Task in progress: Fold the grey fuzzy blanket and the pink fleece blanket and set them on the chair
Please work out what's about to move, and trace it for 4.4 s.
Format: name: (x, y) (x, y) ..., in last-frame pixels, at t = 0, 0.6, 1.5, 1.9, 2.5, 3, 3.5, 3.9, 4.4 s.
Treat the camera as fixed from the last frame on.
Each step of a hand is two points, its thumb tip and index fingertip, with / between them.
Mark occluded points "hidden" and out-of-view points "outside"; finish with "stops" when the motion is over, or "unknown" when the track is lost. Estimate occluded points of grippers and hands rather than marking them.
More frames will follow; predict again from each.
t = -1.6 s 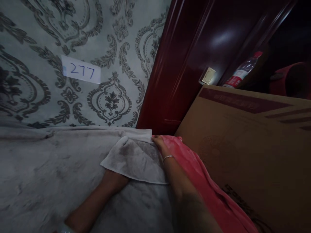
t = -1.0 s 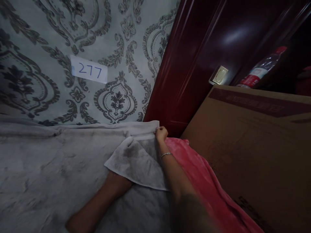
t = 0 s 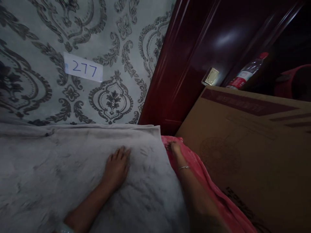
grey fuzzy blanket: (87, 173) (93, 169) stops
pink fleece blanket: (202, 176) (202, 176) (229, 202) (209, 198) (187, 168) (188, 164) (179, 159) (181, 158) (209, 188)
right hand: (167, 137)/(166, 138) (140, 143)/(140, 137) (176, 154)/(172, 148) (182, 147)/(180, 151) (177, 127)/(177, 123) (183, 125)/(183, 125) (178, 137)/(177, 129) (174, 137)/(173, 128) (166, 153)/(162, 151)

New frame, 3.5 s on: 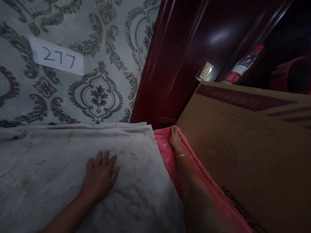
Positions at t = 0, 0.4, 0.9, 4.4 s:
pink fleece blanket: (171, 162) (172, 162) (188, 216) hidden
right hand: (172, 136)/(171, 127) (168, 136)/(167, 127) (158, 154)/(154, 152) unknown

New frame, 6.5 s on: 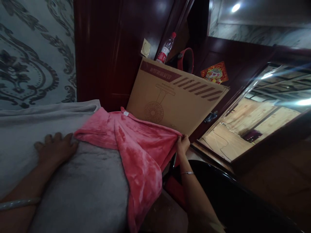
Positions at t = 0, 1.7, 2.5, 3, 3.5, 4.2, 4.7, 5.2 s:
pink fleece blanket: (140, 148) hidden (137, 151) (138, 144) (141, 148) (143, 137) (143, 137) (137, 130)
left hand: (78, 138)/(71, 137) (77, 138)/(71, 137) (76, 141)/(71, 139) (75, 142)/(70, 139) (73, 143)/(68, 138) (74, 141)/(69, 139) stops

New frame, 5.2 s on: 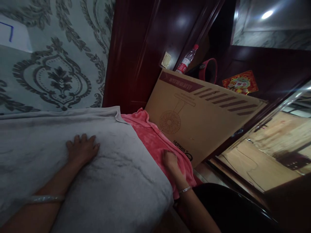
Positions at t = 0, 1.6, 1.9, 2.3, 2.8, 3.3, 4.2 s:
left hand: (97, 142)/(93, 138) (95, 149)/(92, 141) (96, 150)/(94, 141) (101, 149)/(98, 140) (103, 152)/(105, 142) (104, 150)/(102, 140) (94, 216)/(100, 187)

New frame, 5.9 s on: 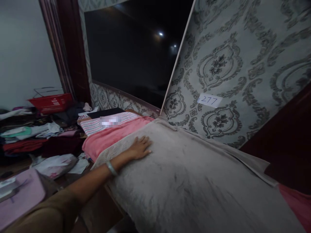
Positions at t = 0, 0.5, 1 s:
grey fuzzy blanket: (182, 175) (183, 173) (181, 186)
left hand: (150, 151)/(150, 142) (147, 141)/(143, 135) (140, 136)/(139, 135)

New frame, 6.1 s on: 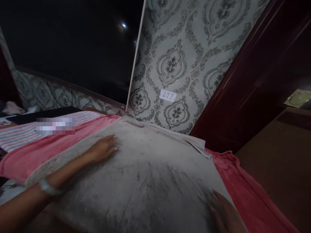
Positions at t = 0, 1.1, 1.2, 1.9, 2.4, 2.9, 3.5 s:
grey fuzzy blanket: (141, 175) (141, 175) (141, 175) (140, 168) (139, 167) (144, 168) (150, 170)
left hand: (114, 148)/(115, 139) (122, 129)/(121, 126) (119, 129)/(119, 127) (106, 128)/(102, 128) (107, 127)/(104, 128) unknown
right hand: (212, 206)/(210, 193) (174, 170)/(175, 161) unknown

